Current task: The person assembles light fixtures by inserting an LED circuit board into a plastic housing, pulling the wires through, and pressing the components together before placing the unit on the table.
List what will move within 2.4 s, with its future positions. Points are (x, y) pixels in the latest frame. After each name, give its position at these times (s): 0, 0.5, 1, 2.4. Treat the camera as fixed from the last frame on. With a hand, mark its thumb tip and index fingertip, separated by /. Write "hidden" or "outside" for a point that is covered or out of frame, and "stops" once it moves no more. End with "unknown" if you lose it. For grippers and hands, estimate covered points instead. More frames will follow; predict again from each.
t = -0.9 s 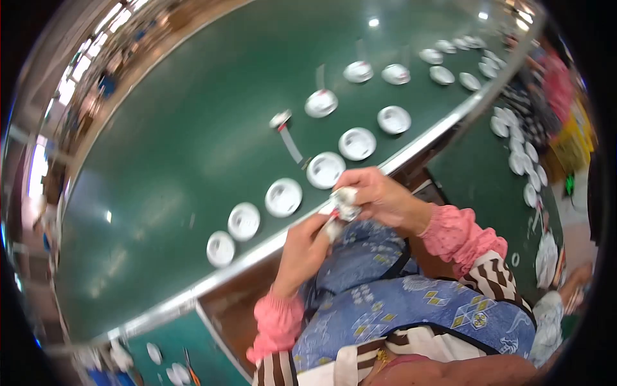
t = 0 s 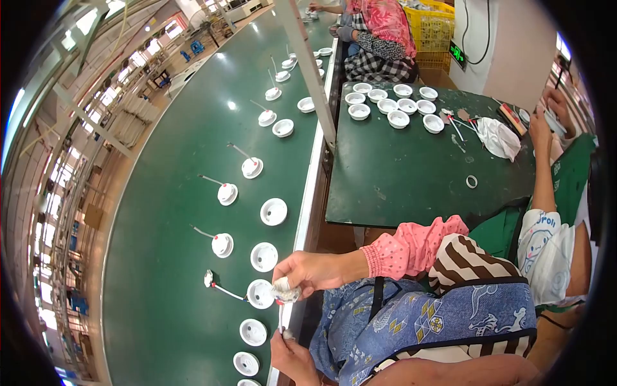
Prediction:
round LED board with white wire: (285, 290) (295, 281) (313, 215) (282, 251)
left hand: (290, 333)/(284, 330) (295, 333)/(290, 327) (263, 319)/(245, 297) (294, 373)/(278, 370)
right hand: (280, 288)/(278, 291) (291, 274)/(286, 277) (314, 209)/(307, 214) (284, 250)/(271, 254)

